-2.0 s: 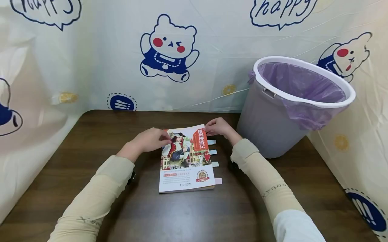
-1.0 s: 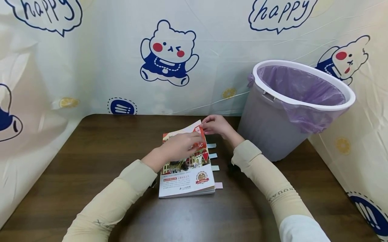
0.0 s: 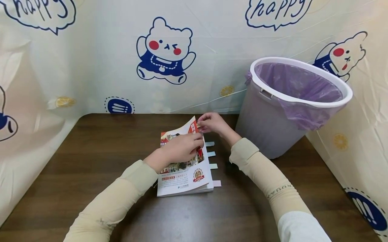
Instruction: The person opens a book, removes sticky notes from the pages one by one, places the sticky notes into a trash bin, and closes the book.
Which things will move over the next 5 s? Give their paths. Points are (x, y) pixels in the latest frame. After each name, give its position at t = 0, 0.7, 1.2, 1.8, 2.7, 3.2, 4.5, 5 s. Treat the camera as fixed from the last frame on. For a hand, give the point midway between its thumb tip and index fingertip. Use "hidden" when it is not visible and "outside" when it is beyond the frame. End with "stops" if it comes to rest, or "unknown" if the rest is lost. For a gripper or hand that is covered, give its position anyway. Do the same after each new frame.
illustrated paperback book: (184, 161) (183, 162) (176, 161) (165, 160) stops
left hand: (194, 149) (179, 138) (151, 137) (128, 146) (127, 156) (140, 157) (148, 159) (157, 160)
right hand: (192, 122) (196, 131) (197, 134) (196, 136) (195, 139) (194, 140) (195, 151) (192, 153)

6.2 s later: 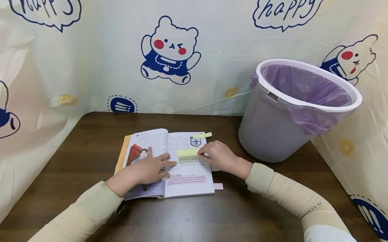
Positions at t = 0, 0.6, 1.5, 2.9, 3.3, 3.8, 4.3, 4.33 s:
square yellow sticky note: (189, 153) (190, 153) (194, 145) (204, 135) (205, 133) (203, 129) (207, 113) (207, 111)
right hand: (193, 157) (195, 156) (201, 151) (211, 139) (212, 136) (213, 133) (218, 121) (219, 120)

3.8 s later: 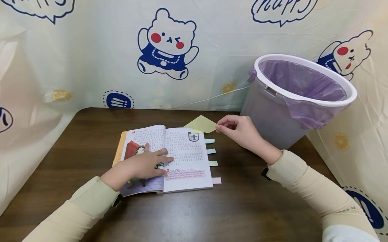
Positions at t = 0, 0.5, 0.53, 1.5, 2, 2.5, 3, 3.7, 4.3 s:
square yellow sticky note: (201, 124) (206, 108) (206, 107) (241, 78) (273, 61) (302, 56) (311, 61) (307, 76) hidden
right hand: (211, 128) (217, 117) (217, 116) (257, 88) (287, 75) (313, 71) (323, 71) (323, 82) (316, 86)

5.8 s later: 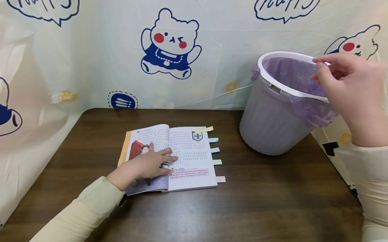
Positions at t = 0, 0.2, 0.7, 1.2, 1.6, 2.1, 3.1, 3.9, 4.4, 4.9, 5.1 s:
right hand: (314, 60) (304, 61) (254, 74) (221, 90) (211, 104) (205, 114) (202, 129) (203, 133) stops

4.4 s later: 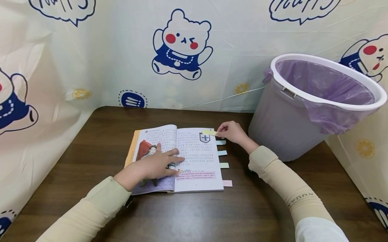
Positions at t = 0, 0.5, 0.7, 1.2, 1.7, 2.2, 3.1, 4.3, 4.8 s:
narrow yellow sticky tab: (210, 132) (210, 132) (209, 132) (211, 131) (215, 133) (219, 132) (233, 119) (312, 63) (329, 67)
right hand: (212, 134) (212, 134) (212, 134) (213, 133) (217, 135) (222, 135) (238, 123) (320, 71) (335, 71)

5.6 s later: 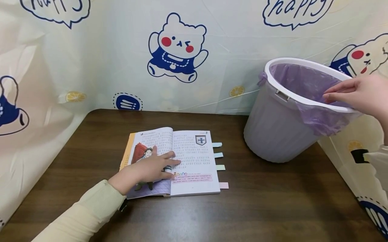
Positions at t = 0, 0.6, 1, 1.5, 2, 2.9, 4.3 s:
right hand: (324, 94) (320, 90) (320, 79) (279, 101) (249, 110) (216, 135) (210, 143)

